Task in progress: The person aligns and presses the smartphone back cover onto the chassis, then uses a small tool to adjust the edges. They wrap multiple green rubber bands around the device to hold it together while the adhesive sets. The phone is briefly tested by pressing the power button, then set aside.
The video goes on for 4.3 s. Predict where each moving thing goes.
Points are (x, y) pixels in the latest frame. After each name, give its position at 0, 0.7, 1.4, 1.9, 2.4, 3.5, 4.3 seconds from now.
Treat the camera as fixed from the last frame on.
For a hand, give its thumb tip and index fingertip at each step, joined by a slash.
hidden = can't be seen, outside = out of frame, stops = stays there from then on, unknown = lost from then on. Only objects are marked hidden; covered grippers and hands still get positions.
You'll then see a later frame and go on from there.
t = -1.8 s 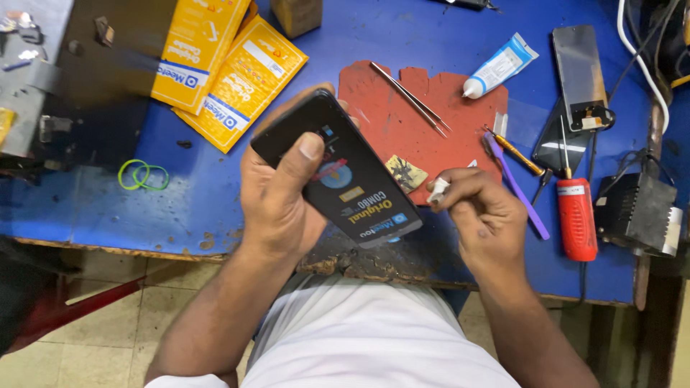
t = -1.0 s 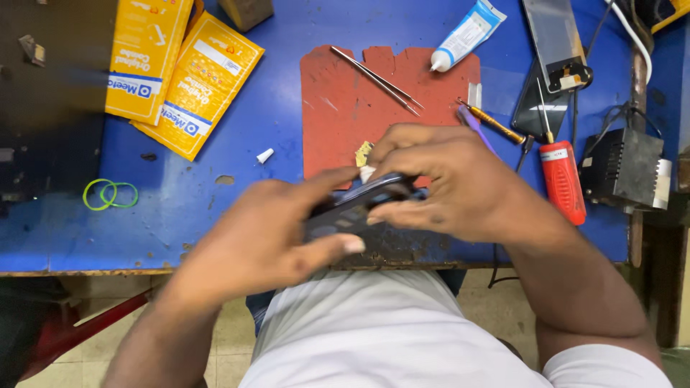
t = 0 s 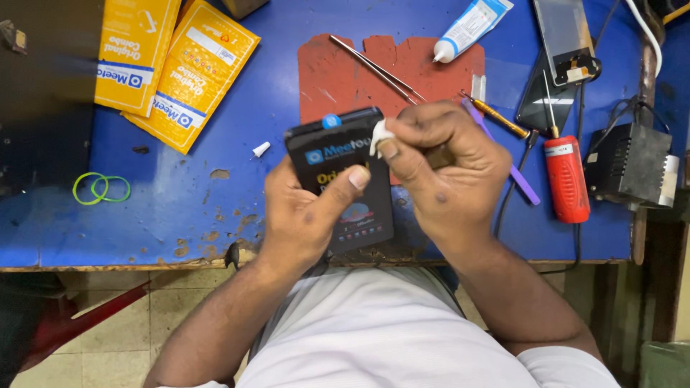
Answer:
smartphone with blue back: (342, 181) (264, 143) (291, 154) (320, 170) (337, 196) (329, 181) (311, 156)
crumpled white tissue: (381, 136) (418, 163) (446, 161) stops
red-handled needle-tip tool: (565, 172) (565, 172) (565, 172) (612, 142) (486, 173) (450, 220) (443, 242)
printed Meetoo screen film: (343, 184) (265, 146) (290, 156) (319, 172) (336, 197) (328, 182) (310, 158)
left hand: (358, 173)/(352, 149) (254, 133)/(250, 102) (297, 153)/(279, 125) (318, 148)/(326, 127) (339, 176)/(349, 153) (330, 160)/(340, 138) (313, 133)/(319, 116)
right hand: (386, 148)/(394, 142) (420, 165)/(414, 151) (388, 190)/(389, 162) (577, 152)/(624, 123) (471, 177)/(511, 157) (452, 227)/(475, 203) (452, 246)/(469, 227)

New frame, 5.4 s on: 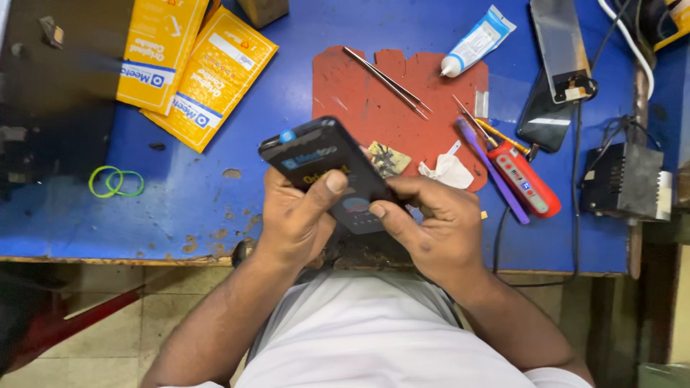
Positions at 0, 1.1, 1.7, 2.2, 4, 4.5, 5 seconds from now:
smartphone with blue back: (332, 176) (334, 182) (349, 180) (347, 197) (205, 126) (212, 247) (108, 308)
printed Meetoo screen film: (332, 179) (346, 180) (369, 173) (369, 189) (429, 249) (467, 184) (536, 68)
left hand: (343, 178)/(343, 147) (347, 173)/(340, 153) (360, 165)/(355, 142) (342, 167)/(360, 122) (60, 79)/(182, 51) (197, 215)/(203, 185) (95, 290)/(92, 259)
right hand: (377, 206)/(383, 188) (377, 209)/(400, 168) (369, 209)/(396, 152) (371, 217)/(397, 151) (462, 273)/(461, 272) unknown

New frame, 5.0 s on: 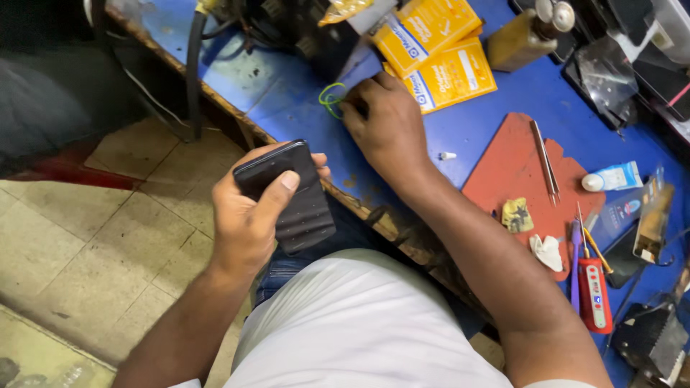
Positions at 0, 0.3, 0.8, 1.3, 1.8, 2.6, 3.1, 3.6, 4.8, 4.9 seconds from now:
smartphone with blue back: (289, 196) (346, 203) (445, 234) (515, 241) (589, 125) (588, 215) (537, 260) (529, 239) (318, 207) (307, 205)
green rubber band: (339, 107) (391, 144) (538, 216) (518, 251) (570, 185) (583, 226) (548, 268) (555, 247) (304, 216) (293, 215)
left hand: (296, 175)/(302, 149) (358, 185)/(374, 159) (461, 224)/(475, 205) (536, 230)/(516, 208) (633, 48)/(640, 31) (617, 209)/(634, 174) (555, 257)/(580, 235) (552, 228)/(567, 200) (330, 200)/(341, 172) (320, 195)/(328, 166)
right hand: (346, 104)/(352, 96) (408, 146)/(415, 141) (559, 226)/(566, 207) (479, 295)/(466, 217) (551, 333)/(532, 341) (548, 280)/(550, 226) (548, 255)/(544, 226) (551, 261)/(570, 232) (337, 107)/(347, 92) (337, 103)/(346, 94)

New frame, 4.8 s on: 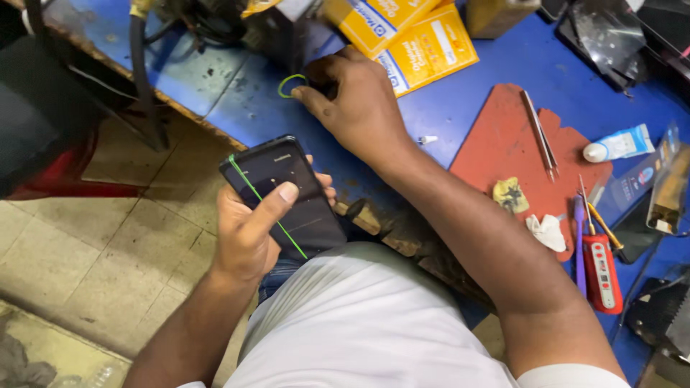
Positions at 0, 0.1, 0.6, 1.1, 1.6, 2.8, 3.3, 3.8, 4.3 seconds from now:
smartphone with blue back: (284, 198) (273, 197) (436, 218) (512, 168) (573, 123) (509, 249) (505, 259) (505, 236) (493, 182)
green rubber band: (267, 208) (257, 208) (420, 202) (490, 170) (530, 145) (500, 240) (492, 250) (491, 230) (488, 200)
yellow-green rubber band: (293, 86) (297, 87) (541, 213) (509, 189) (575, 183) (525, 259) (521, 271) (538, 246) (526, 181)
left hand: (294, 190)/(306, 161) (284, 185)/(292, 155) (448, 222)/(462, 195) (537, 165)/(520, 125) (578, 27)/(580, 39) (525, 255)/(545, 219) (533, 262)/(543, 211) (530, 229)/(533, 185) (497, 143)/(492, 115)
right hand: (303, 93)/(313, 77) (303, 89)/(311, 79) (568, 230)/(571, 215) (469, 273)/(463, 232) (601, 353)/(567, 356) (521, 247)/(519, 222) (532, 260)/(547, 232) (552, 234)/(573, 214) (501, 260)/(547, 268)

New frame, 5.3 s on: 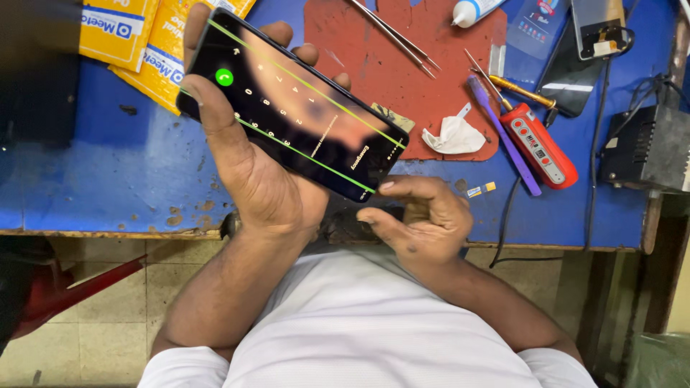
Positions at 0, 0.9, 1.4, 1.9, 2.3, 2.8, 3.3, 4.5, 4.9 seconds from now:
smartphone with blue back: (293, 106) (311, 128) (328, 146) (324, 154) (320, 159) (163, 202) (79, 247) (112, 224) (194, 224)
green rubber band: (280, 142) (299, 157) (317, 178) (312, 189) (306, 192) (152, 236) (66, 274) (91, 241) (165, 235)
yellow-green rubber band: (307, 85) (333, 97) (349, 119) (343, 131) (336, 133) (177, 180) (98, 223) (136, 207) (220, 216)
yellow-green rubber band: hidden hidden hidden hidden hidden hidden hidden (176, 93) (215, 145)
yellow Meetoo packet: (178, 45) (178, 45) (178, 45) (178, 45) (178, 45) (178, 45) (153, 24) outside outside
left hand: (185, 96)/(228, 38) (201, 148)/(252, 38) (215, 170)/(219, 122) (224, 174)/(222, 147) (212, 183)/(213, 150) (135, 208)/(144, 139) (47, 247)/(71, 185) (106, 215)/(96, 139) (201, 219)/(202, 164)
right hand: (371, 209)/(393, 186) (341, 216)/(418, 131) (357, 215)/(427, 142) (351, 219)/(414, 154) (349, 221)/(407, 154) (278, 227)/(266, 164) (179, 68)/(135, 35) (192, 81)/(199, 83) (221, 140)/(213, 127)

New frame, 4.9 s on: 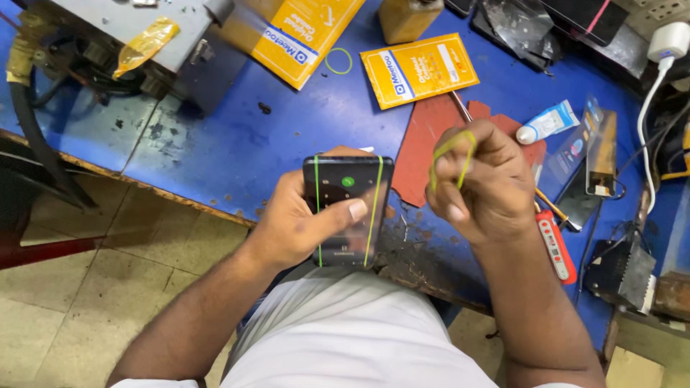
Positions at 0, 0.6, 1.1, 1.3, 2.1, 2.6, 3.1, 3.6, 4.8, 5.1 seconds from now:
smartphone with blue back: (346, 210) (398, 156) (341, 177) (368, 183) (345, 175) (325, 144) (317, 166) (333, 167) (343, 162) (343, 169)
green rubber band: (318, 211) (379, 119) (375, 168) (403, 181) (319, 193) (312, 122) (350, 150) (365, 156) (343, 162) (339, 169)
yellow-green rubber band: (373, 210) (424, 166) (317, 180) (345, 186) (373, 161) (330, 111) (301, 172) (307, 178) (351, 147) (361, 155)
yellow-green rubber band: (454, 160) (401, 160) (366, 160) (368, 172) (378, 179) (346, 162) (358, 185) (354, 182) (373, 199) (375, 204)
left hand: (360, 208)/(371, 169) (410, 191)/(359, 111) (332, 200)/(357, 140) (366, 197)/(388, 137) (300, 139)/(360, 99) (353, 139)/(344, 114) (303, 138)/(331, 78) (305, 142)/(353, 80) (372, 159)/(360, 142) (366, 169)/(370, 141)
right hand: (463, 158)/(462, 150) (392, 183)/(405, 127) (427, 194)/(428, 178) (400, 189)/(399, 173) (439, 188)/(446, 147) (351, 215)/(355, 178) (440, 219)/(461, 212) (411, 220)/(424, 205) (400, 231)/(412, 215) (414, 239)/(429, 230)

